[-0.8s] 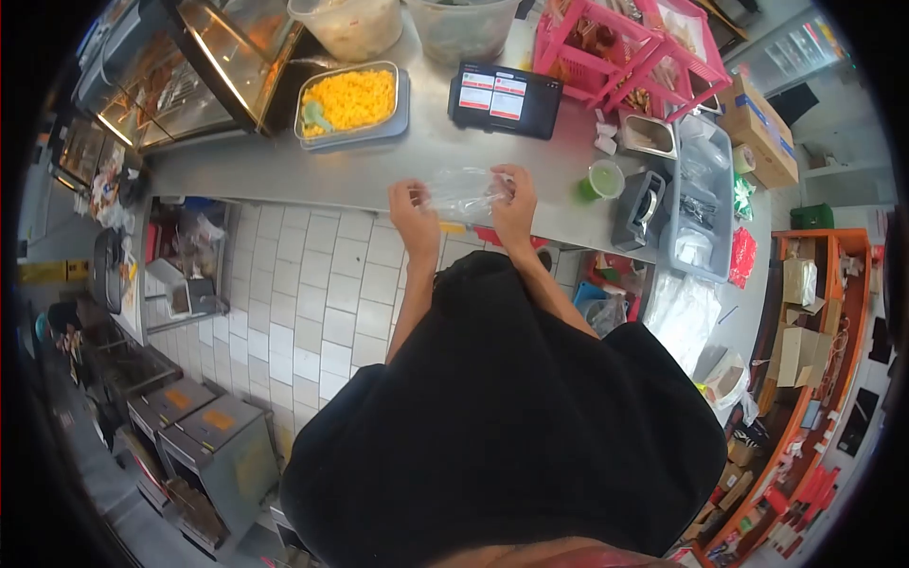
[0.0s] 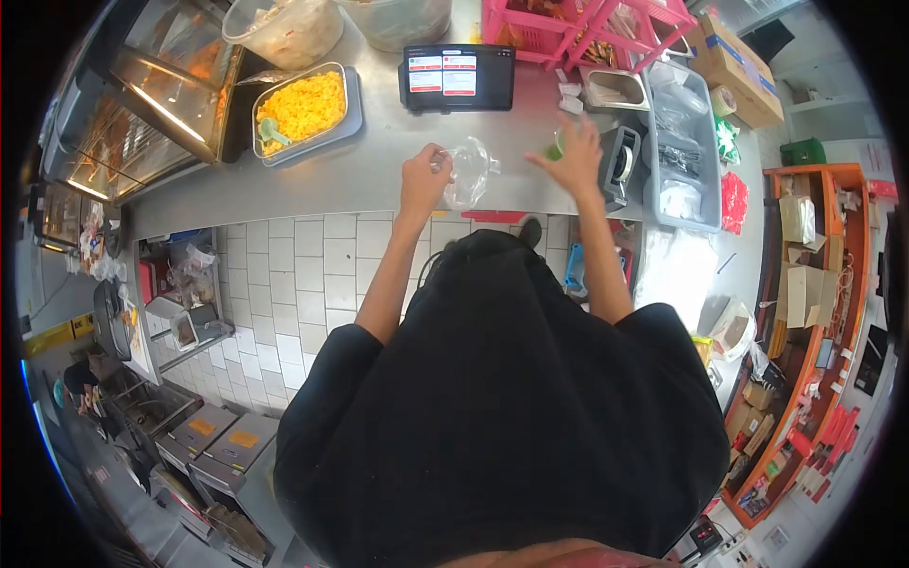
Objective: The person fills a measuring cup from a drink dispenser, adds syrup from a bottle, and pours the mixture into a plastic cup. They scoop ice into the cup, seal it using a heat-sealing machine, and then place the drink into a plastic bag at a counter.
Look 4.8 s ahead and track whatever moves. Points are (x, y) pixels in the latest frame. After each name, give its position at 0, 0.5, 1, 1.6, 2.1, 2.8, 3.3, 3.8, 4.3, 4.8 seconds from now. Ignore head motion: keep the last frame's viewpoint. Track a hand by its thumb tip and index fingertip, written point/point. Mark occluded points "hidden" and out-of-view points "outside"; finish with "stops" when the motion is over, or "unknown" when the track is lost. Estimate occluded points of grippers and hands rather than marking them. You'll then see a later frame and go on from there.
clear plastic bag: (467, 173) (523, 179) (516, 181) (529, 172) (545, 169) (545, 171) (536, 173) (554, 185) (547, 178) (551, 178)
sealed plastic cup of green drink: (560, 145) (553, 148) (528, 173) (532, 172) (549, 166) (548, 174) (541, 175) (559, 187) stops
left hand: (455, 162)/(453, 159) (506, 167)/(502, 166) (510, 165)/(507, 161) (506, 151)/(503, 157) (537, 163)/(534, 138) (550, 172)/(552, 158) (540, 158)/(545, 161) (555, 168)/(554, 174) (552, 146)/(554, 157) (562, 162)/(563, 164)
right hand: (534, 158)/(559, 116) (561, 157)/(583, 131) (519, 194)/(543, 152) (561, 174)/(562, 177) (576, 157)/(596, 136) (561, 150)/(563, 124) (578, 158)/(579, 144) (543, 146)/(550, 133) (557, 172)/(559, 160) (559, 165)/(565, 145)

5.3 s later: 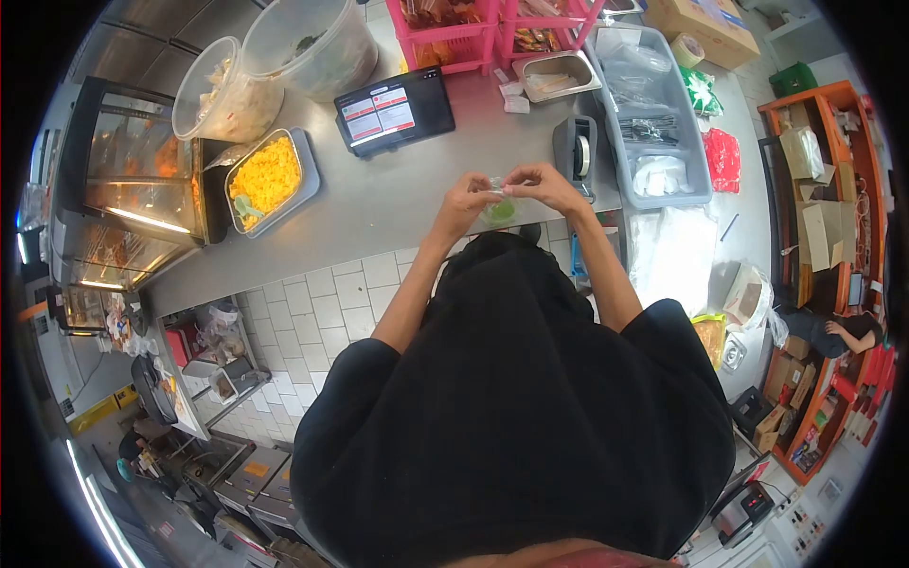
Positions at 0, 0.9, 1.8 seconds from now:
left hand: (489, 205)/(503, 199) (502, 233)/(504, 225) (500, 231)/(489, 211)
right hand: (508, 193)/(508, 189) (510, 153)/(508, 143) (502, 165)/(501, 159)

